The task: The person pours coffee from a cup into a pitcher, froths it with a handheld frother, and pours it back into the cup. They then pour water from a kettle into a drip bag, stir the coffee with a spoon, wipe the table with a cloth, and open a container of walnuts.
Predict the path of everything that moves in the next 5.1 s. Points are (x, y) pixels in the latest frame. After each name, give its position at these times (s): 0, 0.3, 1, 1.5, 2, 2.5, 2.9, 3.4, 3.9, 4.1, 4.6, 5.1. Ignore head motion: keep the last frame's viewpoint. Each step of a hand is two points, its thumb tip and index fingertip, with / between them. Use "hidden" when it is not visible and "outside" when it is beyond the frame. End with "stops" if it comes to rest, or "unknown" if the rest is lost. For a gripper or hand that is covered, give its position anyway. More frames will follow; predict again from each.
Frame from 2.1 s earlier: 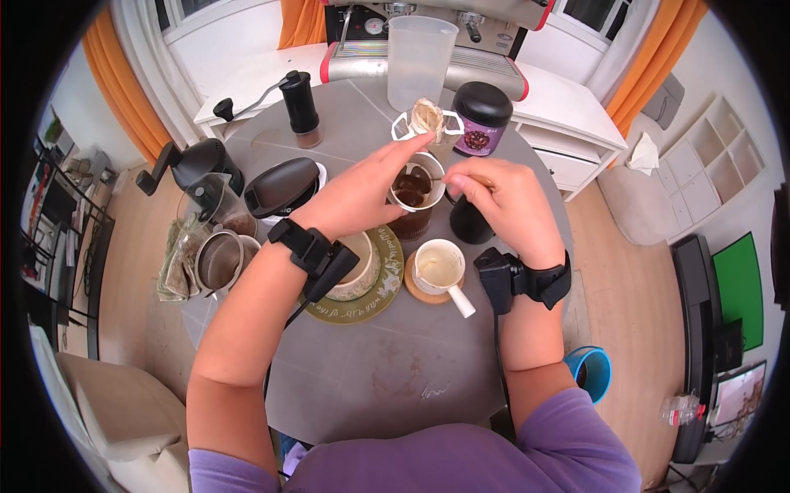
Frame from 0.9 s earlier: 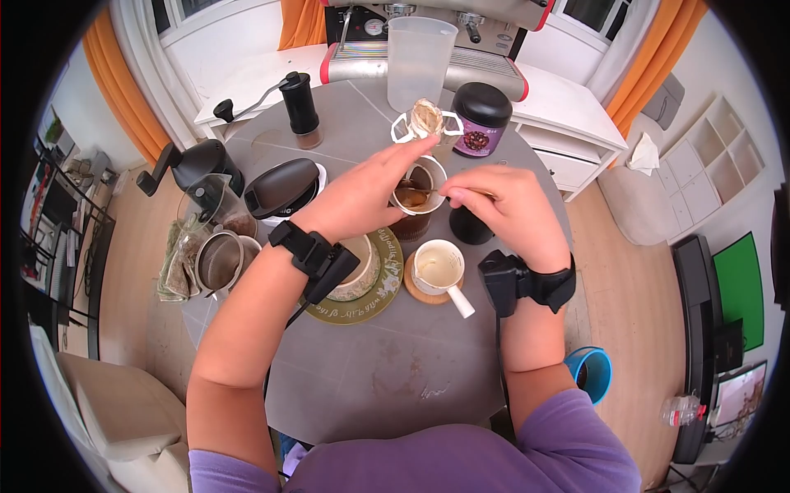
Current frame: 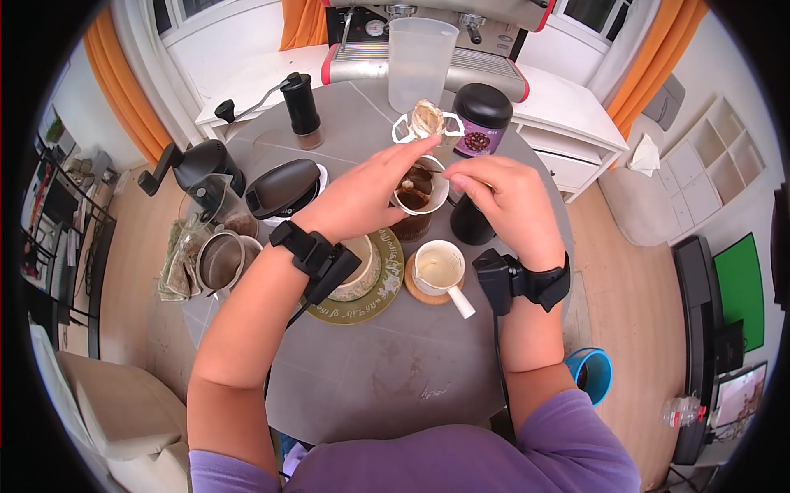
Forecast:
small spoon with wooden handle: (447, 174) (446, 188) (446, 184) (448, 179) (456, 178) (453, 172) (450, 191) (454, 179) (449, 181) (455, 178) (453, 173) (449, 174)

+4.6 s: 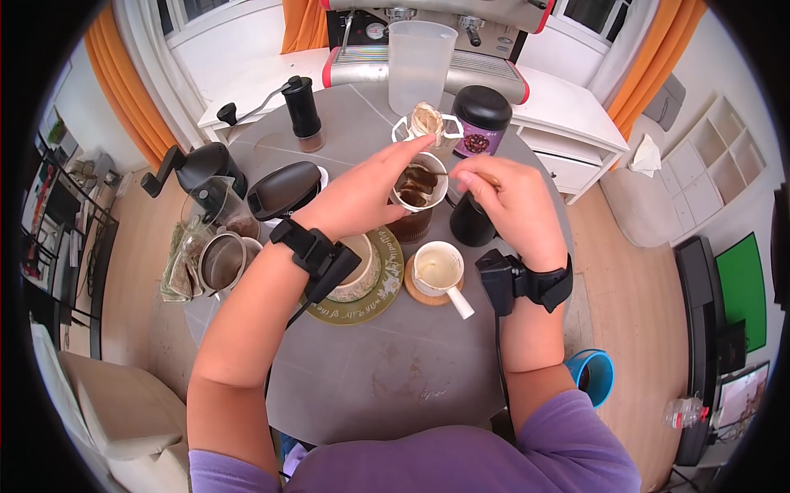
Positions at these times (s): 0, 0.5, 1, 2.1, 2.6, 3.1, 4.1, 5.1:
small spoon with wooden handle: (451, 174) (447, 175) (445, 182) (441, 176) (443, 178) (446, 180) (441, 188) (437, 181)
right hand: (461, 178)/(460, 174) (457, 182)/(454, 176) (453, 186)/(451, 176) (453, 184)/(454, 175) (457, 183)/(457, 173) (457, 183)/(458, 173) (456, 201)/(453, 191) (455, 192)/(451, 183)

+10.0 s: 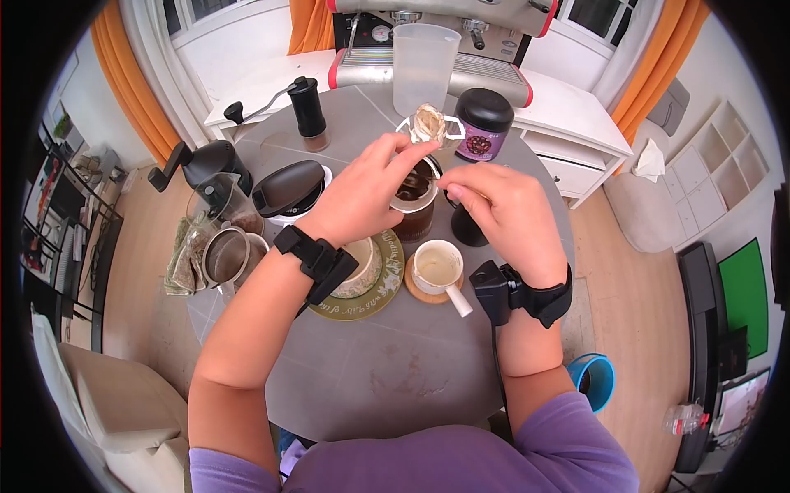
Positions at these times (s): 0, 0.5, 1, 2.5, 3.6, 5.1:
left hand: (394, 206)/(434, 144) (392, 207)/(431, 142) (403, 202)/(416, 143) (412, 203)/(410, 147) (414, 198)/(400, 140) (409, 201)/(408, 143)

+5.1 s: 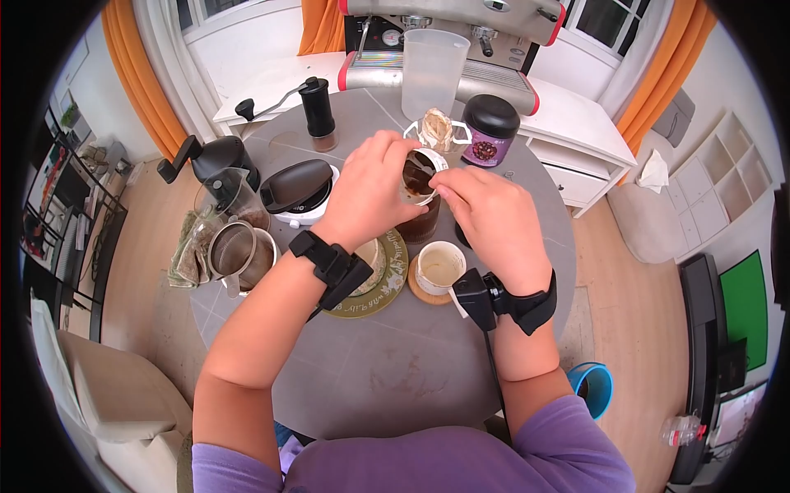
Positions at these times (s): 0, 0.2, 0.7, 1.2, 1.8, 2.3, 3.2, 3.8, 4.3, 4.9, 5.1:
small spoon with wooden handle: (433, 184) (440, 184) (442, 177) (448, 175) (445, 179) (444, 180) (446, 194) (453, 195) (464, 172) stops
left hand: (416, 202)/(416, 145) (413, 200)/(416, 142) (412, 196)/(424, 140) (407, 190)/(430, 129) (400, 188)/(433, 132) (397, 189)/(438, 134) (403, 190)/(454, 141) (403, 191)/(453, 140) (400, 185)/(440, 126) (397, 192)/(442, 134) (396, 192)/(447, 140)
right hand: (447, 193)/(448, 189) (453, 195)/(451, 190) (454, 191)/(455, 184) (463, 184)/(461, 179) (458, 190)/(454, 182) (457, 189)/(453, 181) (456, 201)/(446, 193) (460, 203)/(456, 197) (477, 188)/(472, 177) (477, 185)/(472, 176) (478, 181)/(470, 172)

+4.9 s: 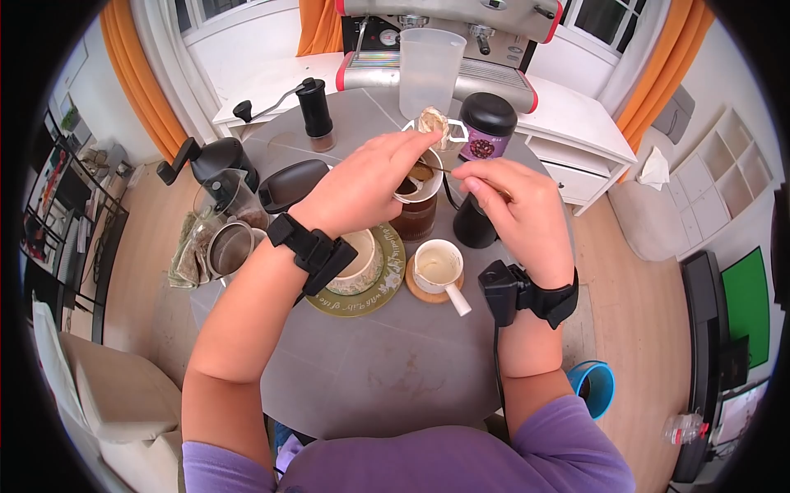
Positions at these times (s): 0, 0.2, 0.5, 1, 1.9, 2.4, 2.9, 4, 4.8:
white mesh coffee filter cup: (417, 175) (420, 177) (424, 183) (421, 185) (421, 188) (420, 192) (421, 193) (421, 189) (390, 173)
small spoon with wooden handle: (457, 174) (455, 172) (458, 171) (448, 175) (438, 187) (442, 199) (438, 190) (445, 186) (432, 179)
left hand: (392, 190)/(436, 132) (391, 190)/(441, 138) (396, 197)/(454, 145) (393, 197)/(455, 146) (394, 198)/(455, 153) (396, 200)/(452, 158) (395, 201)/(453, 160) (394, 198)/(452, 154) (382, 201)/(383, 108)
right hand: (471, 182)/(465, 173) (472, 178)/(464, 169) (471, 175)/(466, 169) (457, 177)/(453, 173) (453, 195)/(445, 186) (447, 206)/(446, 198) (450, 197)/(447, 188) (461, 193)/(454, 185) (438, 187)/(435, 174)

